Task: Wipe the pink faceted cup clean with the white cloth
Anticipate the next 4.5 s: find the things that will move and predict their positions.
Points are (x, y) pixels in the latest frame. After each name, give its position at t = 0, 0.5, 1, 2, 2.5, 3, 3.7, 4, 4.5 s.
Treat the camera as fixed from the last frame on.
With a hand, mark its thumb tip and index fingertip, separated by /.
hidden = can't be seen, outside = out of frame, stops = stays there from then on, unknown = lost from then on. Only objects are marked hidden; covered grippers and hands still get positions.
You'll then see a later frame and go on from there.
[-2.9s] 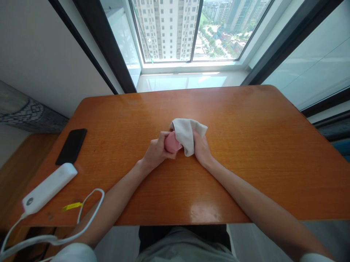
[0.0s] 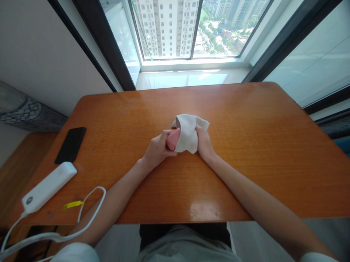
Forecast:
white cloth: (189, 132) (187, 132) (185, 132) (182, 131) (185, 130) (186, 130) (188, 125) stops
right hand: (196, 122)/(187, 127) (196, 124)/(187, 126) (194, 125)/(184, 128) (188, 134)/(181, 123) (190, 132)/(183, 119) (191, 132)/(184, 117) (192, 130)/(184, 118) stops

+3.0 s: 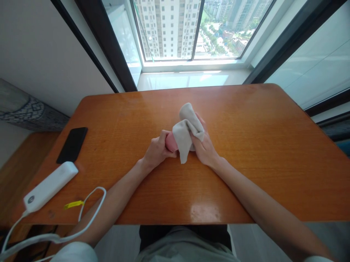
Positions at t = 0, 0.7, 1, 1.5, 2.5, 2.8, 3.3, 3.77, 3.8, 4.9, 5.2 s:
pink faceted cup: (172, 142) (175, 139) (175, 139) (175, 138) (181, 138) (180, 136) (177, 140) (183, 137) stops
white cloth: (187, 130) (189, 125) (190, 126) (189, 126) (229, 113) (195, 118) (185, 133) (195, 122) stops
left hand: (176, 151)/(170, 138) (175, 150)/(169, 138) (176, 150)/(170, 138) (175, 149)/(170, 137) (174, 149)/(171, 138) (174, 148)/(170, 137) (179, 147)/(177, 128) (183, 150)/(176, 133) (182, 149)/(175, 133) (181, 150)/(172, 136) (181, 150)/(172, 136)
right hand: (192, 133)/(185, 117) (193, 130)/(185, 118) (194, 130)/(186, 118) (193, 130)/(185, 118) (244, 113)/(234, 109) (198, 126)/(191, 120) (184, 147)/(177, 127) (200, 125)/(188, 124) (202, 123)/(189, 125) (198, 129)/(186, 124) (201, 123)/(191, 134)

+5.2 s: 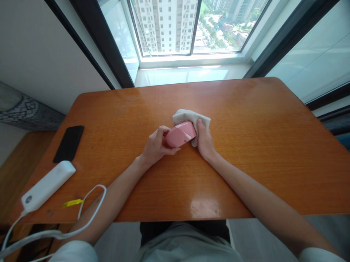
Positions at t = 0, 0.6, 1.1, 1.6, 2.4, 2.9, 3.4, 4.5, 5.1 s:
pink faceted cup: (180, 135) (178, 136) (176, 137) (180, 135) (167, 140) (167, 141) (175, 138) (180, 135) (165, 142)
white cloth: (192, 119) (175, 131) (187, 122) (192, 121) (178, 130) (177, 129) (186, 124) (191, 120) (177, 131)
right hand: (200, 120)/(190, 131) (170, 158)/(161, 138) (189, 134)/(183, 119) (198, 119)/(191, 135) (175, 151)/(171, 130) (176, 151)/(171, 130) (188, 135)/(184, 120) (196, 121)/(190, 133) (172, 154)/(166, 135)

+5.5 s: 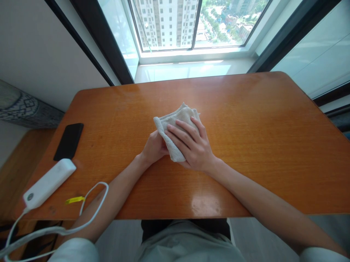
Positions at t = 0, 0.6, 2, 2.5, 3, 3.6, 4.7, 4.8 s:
pink faceted cup: (170, 139) (177, 137) (181, 139) (176, 141) (166, 148) (178, 137) hidden hidden
white cloth: (176, 130) (187, 121) (191, 124) (183, 128) (174, 131) (188, 121) (172, 132) (173, 131)
left hand: (178, 143)/(171, 138) (181, 148)/(172, 133) (185, 152)/(181, 131) (184, 150)/(184, 133) (182, 151)/(175, 142) (183, 147)/(178, 131) (176, 139)/(175, 134) (177, 140)/(174, 138)
right hand: (170, 157)/(161, 139) (189, 135)/(184, 117) (191, 136)/(188, 120) (179, 146)/(174, 129) (170, 154)/(164, 133) (192, 129)/(184, 122) (166, 160)/(156, 142) (167, 158)/(158, 139)

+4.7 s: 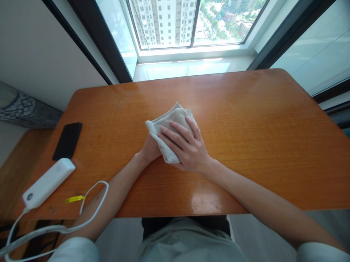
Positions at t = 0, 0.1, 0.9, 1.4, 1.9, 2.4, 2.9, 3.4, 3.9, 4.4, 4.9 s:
pink faceted cup: hidden hidden (179, 132) (174, 135) (169, 138) (177, 132) (173, 135) (169, 138) (175, 133) (177, 131) (178, 131)
white cloth: (171, 130) (172, 129) (190, 117) (172, 131) (177, 125) (190, 117) (171, 130) (176, 125) (188, 116) stops
right hand: (165, 158)/(154, 141) (166, 156)/(157, 137) (196, 116)/(186, 129) (167, 158)/(157, 139) (179, 142)/(172, 122) (195, 116)/(188, 126) (166, 159)/(157, 141) (178, 143)/(172, 122) (191, 124)/(183, 119) (195, 116)/(191, 132) (194, 116)/(185, 122)

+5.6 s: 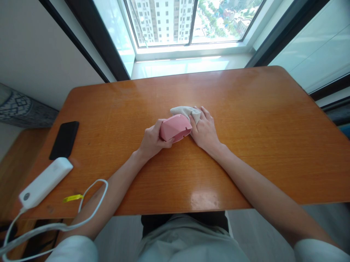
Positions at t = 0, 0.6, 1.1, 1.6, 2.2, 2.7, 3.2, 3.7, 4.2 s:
pink faceted cup: (176, 128) (175, 129) (175, 133) (167, 138) hidden hidden (167, 140) (174, 132) (177, 130)
white cloth: (187, 114) (188, 111) (184, 114) (176, 123) (172, 129) (171, 127) (173, 123) (183, 116) (187, 114)
left hand: (176, 137)/(168, 126) (176, 137)/(168, 126) (175, 142)/(171, 128) (176, 141)/(167, 135) (193, 165)/(178, 140) unknown
right hand: (190, 117)/(189, 112) (190, 117)/(187, 108) (189, 128)/(177, 112) (170, 145)/(161, 123) (164, 153)/(146, 141) (169, 153)/(155, 142) (176, 146)/(164, 134) (188, 126)/(177, 114) (193, 112)/(181, 119)

